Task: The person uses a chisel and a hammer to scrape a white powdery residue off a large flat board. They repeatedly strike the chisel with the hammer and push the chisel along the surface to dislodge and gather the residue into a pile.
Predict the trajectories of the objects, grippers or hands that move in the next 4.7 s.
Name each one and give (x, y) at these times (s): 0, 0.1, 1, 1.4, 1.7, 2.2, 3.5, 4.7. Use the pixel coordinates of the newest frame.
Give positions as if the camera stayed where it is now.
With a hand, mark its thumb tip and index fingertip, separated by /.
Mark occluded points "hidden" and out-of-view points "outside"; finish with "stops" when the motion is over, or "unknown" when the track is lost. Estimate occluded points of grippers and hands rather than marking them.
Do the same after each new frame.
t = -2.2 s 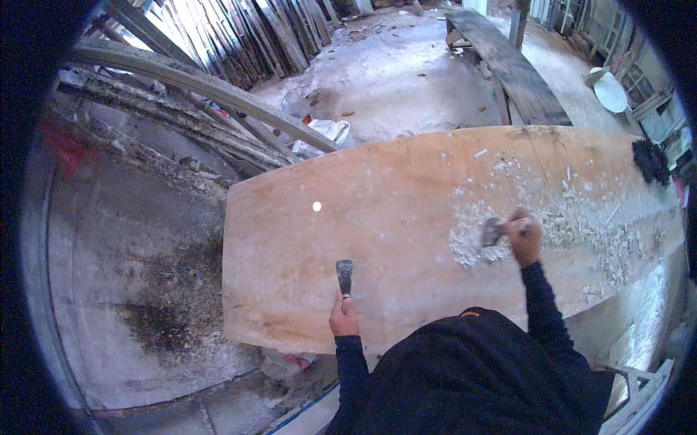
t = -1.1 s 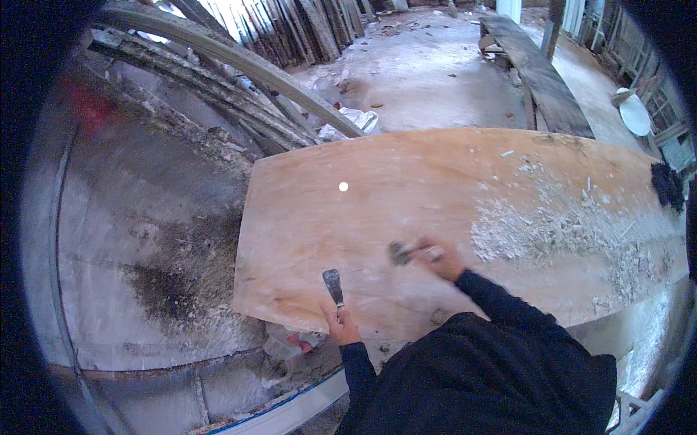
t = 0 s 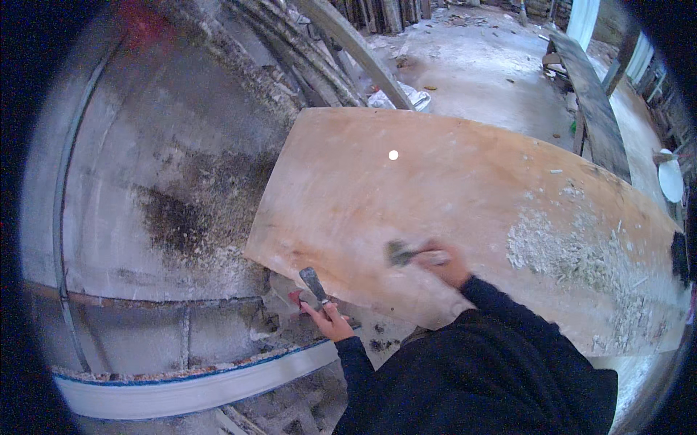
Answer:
metal putty scraper: (314, 286) (315, 299) (317, 301) (327, 308) (331, 286) (333, 288) (496, 270) (506, 274)
small paintbrush with red and white handle: (406, 253) (351, 277) (382, 268) (384, 208) (566, 242) (330, 217) (548, 316) (556, 311)
left hand: (327, 305)/(301, 304) (330, 317)/(306, 315) (326, 323)/(304, 314) (334, 328)/(312, 318) (337, 309)/(316, 298) (338, 312)/(319, 299) (488, 291)/(492, 274) (503, 288)/(496, 274)
right hand: (419, 263)/(422, 253) (357, 281)/(359, 270) (393, 276)/(395, 268) (392, 209)/(398, 205) (570, 235)/(570, 236) (333, 216)/(338, 211) (555, 323)/(555, 325) (558, 318)/(562, 317)

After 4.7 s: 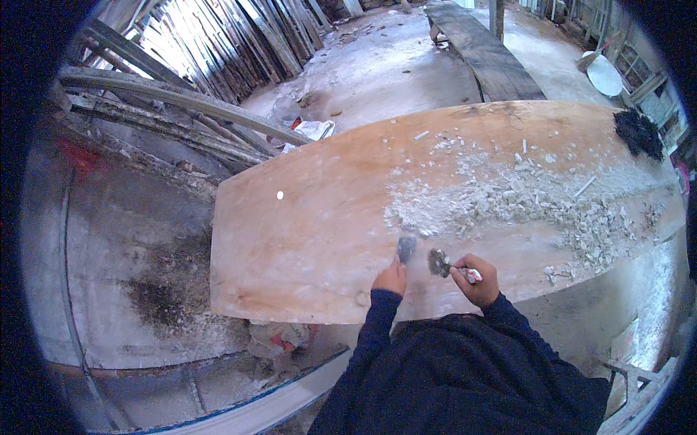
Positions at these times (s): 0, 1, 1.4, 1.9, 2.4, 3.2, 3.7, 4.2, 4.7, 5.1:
metal putty scraper: (404, 252) (401, 236) (407, 225) (379, 260) (351, 267) (374, 260) (379, 260) (385, 263) (380, 262) (384, 268)
small paintbrush with red and white handle: (448, 266) (437, 266) (436, 265) (400, 242) (473, 178) (532, 197) (525, 216) (477, 244) (444, 252) (555, 244)
left hand: (403, 266)/(396, 256) (401, 252)/(395, 241) (407, 228)/(401, 218) (374, 273)/(368, 262) (350, 283)/(343, 272) (370, 277)/(364, 264) (375, 276)/(370, 262) (380, 280)/(375, 265) (375, 279)/(370, 265) (376, 285)/(372, 269)
right hand: (454, 272)/(460, 269) (446, 270)/(451, 269) (440, 271)/(446, 269) (406, 248)/(411, 244) (476, 178)/(481, 176) (535, 196)/(539, 198) (528, 216)/(532, 216) (490, 243)/(492, 242) (462, 258)/(463, 256) (554, 240)/(557, 239)

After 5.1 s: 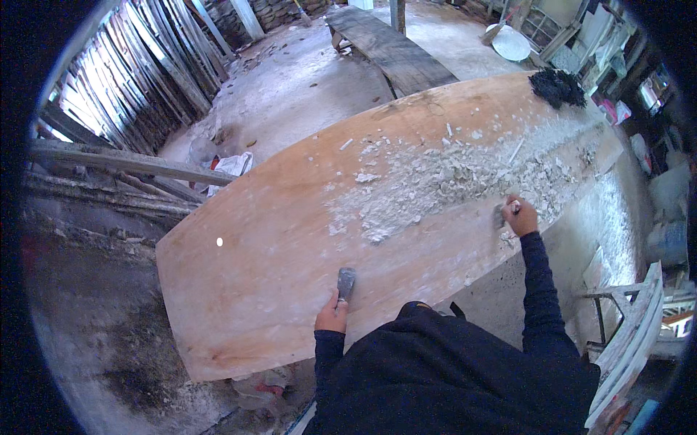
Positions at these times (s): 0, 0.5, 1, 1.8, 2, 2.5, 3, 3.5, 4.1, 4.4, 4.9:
metal putty scraper: (345, 285) (255, 280) (257, 296) (279, 310) (298, 304) (316, 303) (397, 288) (438, 284) (487, 253) (490, 238) (474, 236)
small paintbrush with red and white handle: (504, 212) (304, 296) (509, 221) (471, 242) (516, 220) (404, 296) (482, 267) (562, 232) (555, 278) (548, 274) (536, 231)
left hand: (344, 303)/(334, 290) (271, 300)/(253, 291) (268, 317)/(250, 308) (293, 329)/(272, 321) (312, 326)/(291, 317) (331, 327)/(308, 318) (402, 314)/(385, 301) (434, 307)/(428, 289) (482, 265)/(482, 251) (481, 253)/(483, 240) (466, 260)/(464, 244)
right hand: (502, 209)/(505, 207) (317, 295)/(319, 289) (509, 216)/(511, 219) (471, 238)/(473, 240) (515, 216)/(517, 219) (412, 289)/(412, 285) (493, 271)/(493, 266) (561, 232)/(563, 231) (560, 277)/(560, 279) (552, 274)/(553, 276) (533, 244)/(536, 240)

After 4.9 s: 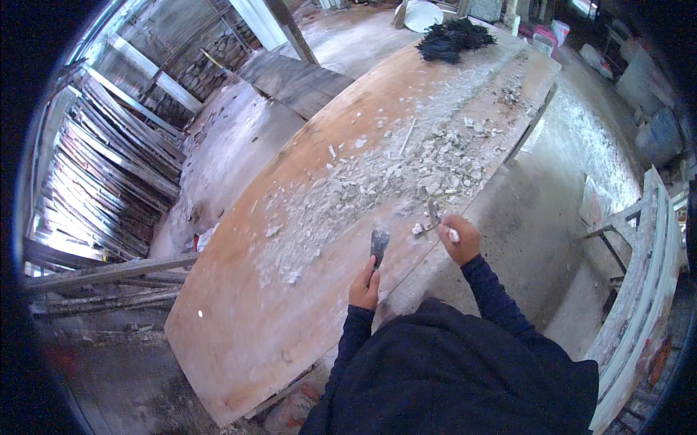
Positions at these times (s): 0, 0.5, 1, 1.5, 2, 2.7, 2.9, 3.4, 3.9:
metal putty scraper: (378, 248) (345, 275) (351, 277) (357, 272) (365, 272) (427, 242) (428, 231) (431, 226) (413, 256)
small paintbrush with red and white handle: (439, 220) (440, 202) (460, 195) (434, 224) (462, 211) (481, 170) (473, 186) (473, 177) (461, 185)
left hand: (376, 275)/(371, 260) (349, 299)/(342, 286) (355, 301)/(348, 287) (358, 298)/(352, 283) (360, 296)/(359, 280) (432, 263)/(424, 250) (434, 250)/(425, 239) (437, 247)/(429, 237) (426, 276)/(413, 266)
right hand: (440, 235)/(443, 229) (446, 213)/(449, 210) (461, 204)/(464, 201) (449, 224)/(450, 221) (470, 203)/(473, 203) (490, 167)/(492, 167) (483, 182)/(485, 181) (485, 174)/(486, 173) (472, 183)/(474, 181)

